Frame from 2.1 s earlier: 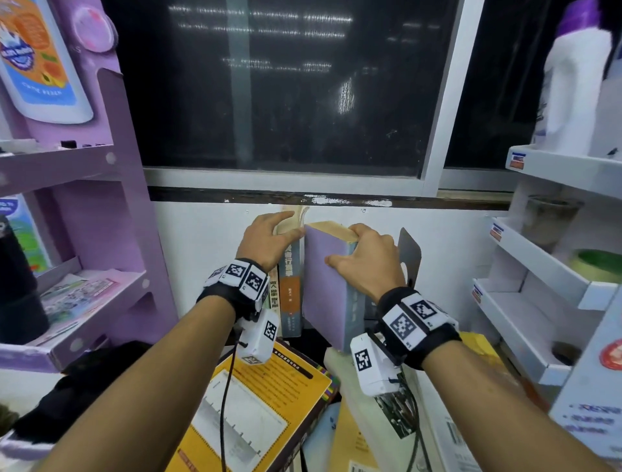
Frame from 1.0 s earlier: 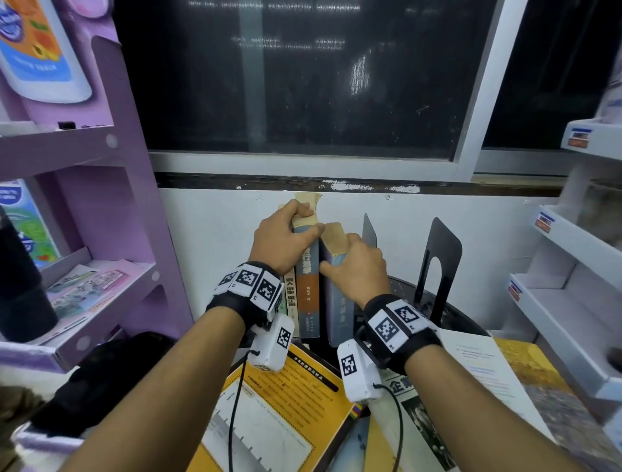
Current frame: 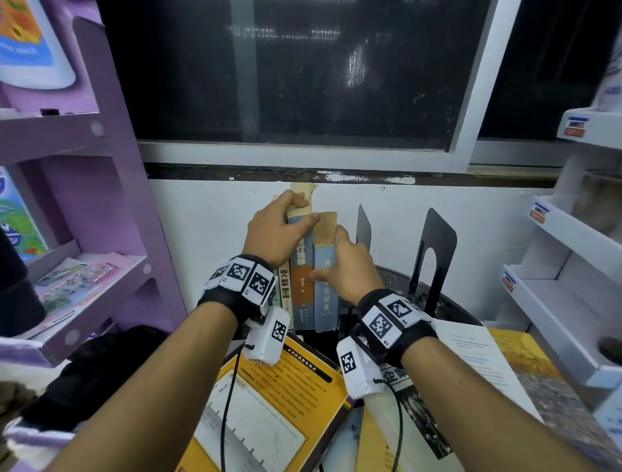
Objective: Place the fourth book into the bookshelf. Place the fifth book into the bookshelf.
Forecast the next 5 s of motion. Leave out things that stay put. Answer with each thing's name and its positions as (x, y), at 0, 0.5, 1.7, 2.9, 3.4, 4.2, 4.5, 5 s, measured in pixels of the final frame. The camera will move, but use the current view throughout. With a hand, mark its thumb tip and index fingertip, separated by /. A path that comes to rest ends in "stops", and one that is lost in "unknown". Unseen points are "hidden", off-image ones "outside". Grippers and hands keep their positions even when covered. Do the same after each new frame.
thick blue and lavender book: (326, 275) (324, 273) (330, 280) (608, 452) stops
white and yellow book with mosaic painting cover: (515, 380) (515, 380) (515, 380) (515, 380) (522, 418) (524, 418) (523, 399) (498, 325)
left hand: (316, 211)/(306, 206) (316, 211)/(306, 206) (314, 213)/(309, 203) (465, 346)/(431, 336) (476, 351)/(429, 321) (492, 358)/(446, 325) (482, 335)/(460, 318) (473, 284)/(462, 229)
right hand: (306, 275)/(331, 236) (306, 275)/(329, 235) (316, 267)/(331, 231) (517, 351)/(516, 321) (532, 369)/(542, 343) (546, 392)/(543, 358) (548, 372)/(548, 327) (528, 316)/(581, 221)

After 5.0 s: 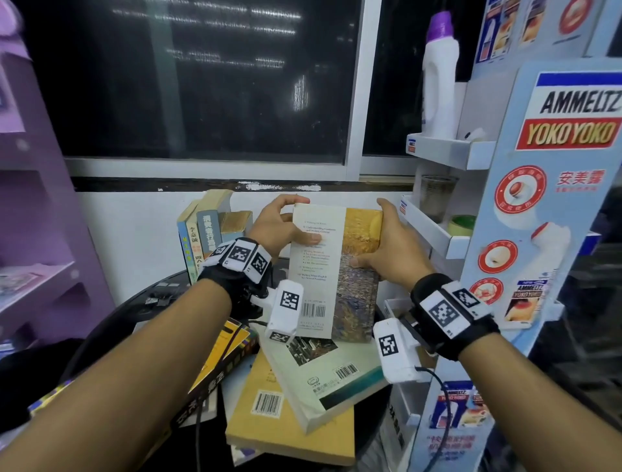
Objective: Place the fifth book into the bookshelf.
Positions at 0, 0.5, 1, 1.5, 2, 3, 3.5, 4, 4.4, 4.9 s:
white and yellow book with mosaic painting cover: (333, 271) (322, 271) (307, 276) (297, 278) (280, 257) (263, 222) (268, 220) (262, 214) (257, 225) (255, 236)
left hand: (316, 244)/(309, 209) (300, 245)/(298, 207) (285, 241)/(289, 204) (253, 218)/(254, 200) (241, 212)/(224, 195) (238, 218)/(217, 198) (237, 220)/(216, 198) (239, 219)/(217, 198) (239, 223)/(218, 200) (241, 224)/(219, 199)
right hand: (349, 262)/(376, 200) (339, 247)/(357, 217) (307, 247)/(325, 214) (292, 243)/(306, 204) (279, 221)/(295, 188) (268, 186)/(286, 157) (271, 182)/(288, 158) (266, 180)/(280, 159) (257, 194)/(276, 174) (253, 204)/(272, 188)

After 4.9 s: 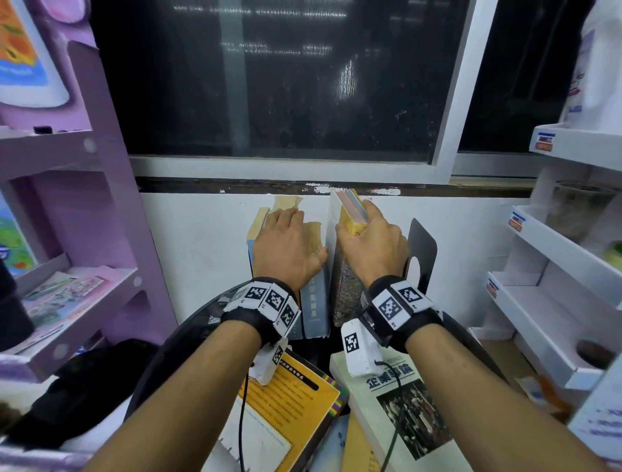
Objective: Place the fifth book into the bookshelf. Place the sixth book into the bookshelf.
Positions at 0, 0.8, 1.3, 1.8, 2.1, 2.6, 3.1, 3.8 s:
white and yellow book with mosaic painting cover: (345, 263) (338, 277) (338, 276) (342, 278) (341, 279) (339, 282) (340, 295) (333, 305)
left hand: (324, 245)/(298, 211) (320, 243)/(300, 204) (301, 269)/(275, 212) (304, 269)/(283, 210) (303, 270)/(282, 211) (302, 270)/(279, 211) (277, 293)/(261, 229) (250, 375)/(239, 328)
right hand: (342, 220)/(363, 199) (321, 238)/(341, 228) (318, 270)/(339, 226) (324, 279)/(344, 225) (323, 280)/(346, 224) (322, 276)/(346, 225) (335, 279)/(346, 234) (279, 369)/(302, 325)

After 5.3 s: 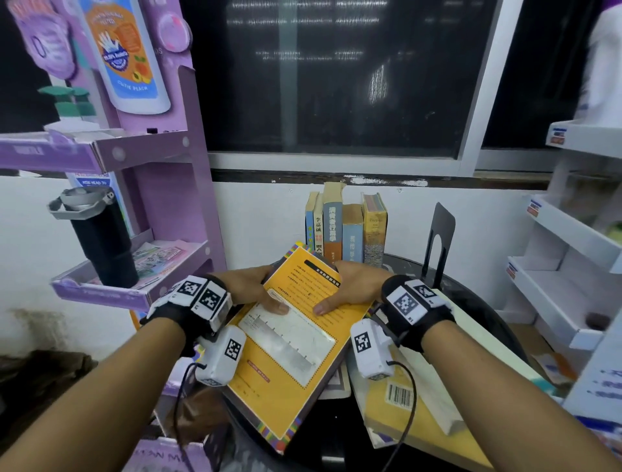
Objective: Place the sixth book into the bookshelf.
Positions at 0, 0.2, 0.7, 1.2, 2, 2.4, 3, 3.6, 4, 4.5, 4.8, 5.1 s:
orange-yellow book with black spine: (287, 341) (290, 325) (293, 259) (296, 266) (282, 288) (320, 272) (428, 257) (432, 239) (414, 234) (400, 232) (396, 236) (393, 240)
left hand: (285, 315)/(293, 293) (286, 303)/(286, 269) (284, 249)/(281, 207) (288, 252)/(283, 214) (261, 246)/(266, 232) (296, 228)/(304, 218) (372, 212)/(369, 200) (393, 211)/(382, 194) (392, 217)/(382, 197) (389, 224)/(382, 195) stops
right hand: (312, 311)/(316, 290) (311, 297)/(316, 272) (311, 241)/(328, 201) (336, 236)/(334, 208) (313, 251)/(316, 203) (348, 226)/(349, 180) (449, 195)/(457, 156) (445, 187)/(455, 157) (424, 190)/(433, 167) (399, 195)/(412, 170) (398, 198)/(409, 176) (392, 207)/(402, 185)

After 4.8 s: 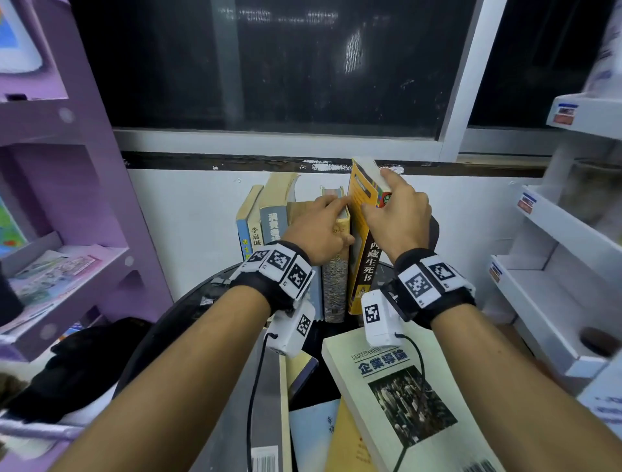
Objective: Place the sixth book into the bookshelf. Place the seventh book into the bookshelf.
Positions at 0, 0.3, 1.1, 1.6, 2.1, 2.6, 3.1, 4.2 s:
orange-yellow book with black spine: (365, 243) (362, 248) (358, 249) (357, 251) (358, 251) (362, 260) (372, 208) (372, 208)
pale green book with city photo: (411, 407) (411, 407) (411, 407) (411, 407) (411, 407) (411, 407) (411, 407) (403, 389)
left hand: (354, 234)/(347, 191) (354, 236)/(345, 192) (353, 237)/(343, 195) (351, 236)/(344, 196) (351, 234)/(342, 195) (354, 248)/(343, 209) (363, 294)/(345, 247) (367, 380)/(333, 339)
right hand: (367, 198)/(382, 168) (358, 210)/(372, 179) (351, 214)/(361, 179) (350, 216)/(361, 181) (348, 218)/(363, 182) (359, 240)/(374, 193) (379, 300)/(390, 258) (430, 378)/(438, 358)

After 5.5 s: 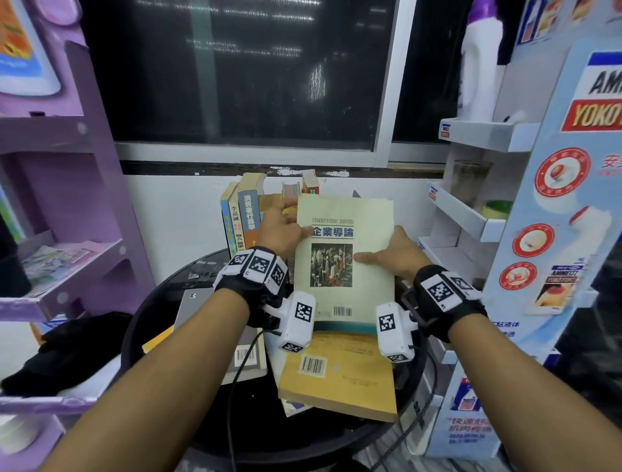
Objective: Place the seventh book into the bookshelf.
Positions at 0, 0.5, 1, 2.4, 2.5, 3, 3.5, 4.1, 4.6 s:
pale green book with city photo: (344, 263) (335, 260) (332, 267) (356, 239) (354, 237) (339, 225) (327, 226) stops
left hand: (311, 231)/(301, 205) (301, 202)/(295, 199) (300, 194)/(299, 192) (322, 191)/(306, 176) (321, 192)/(306, 175) (322, 196)/(312, 181) (318, 198)/(311, 180) stops
right hand: (351, 257)/(380, 240) (354, 234)/(370, 214) (349, 227)/(356, 199) (363, 191)/(369, 172) (359, 192)/(363, 175) (340, 191)/(347, 177) (325, 195)/(328, 181) (327, 225)/(330, 182) (319, 224)/(322, 183)

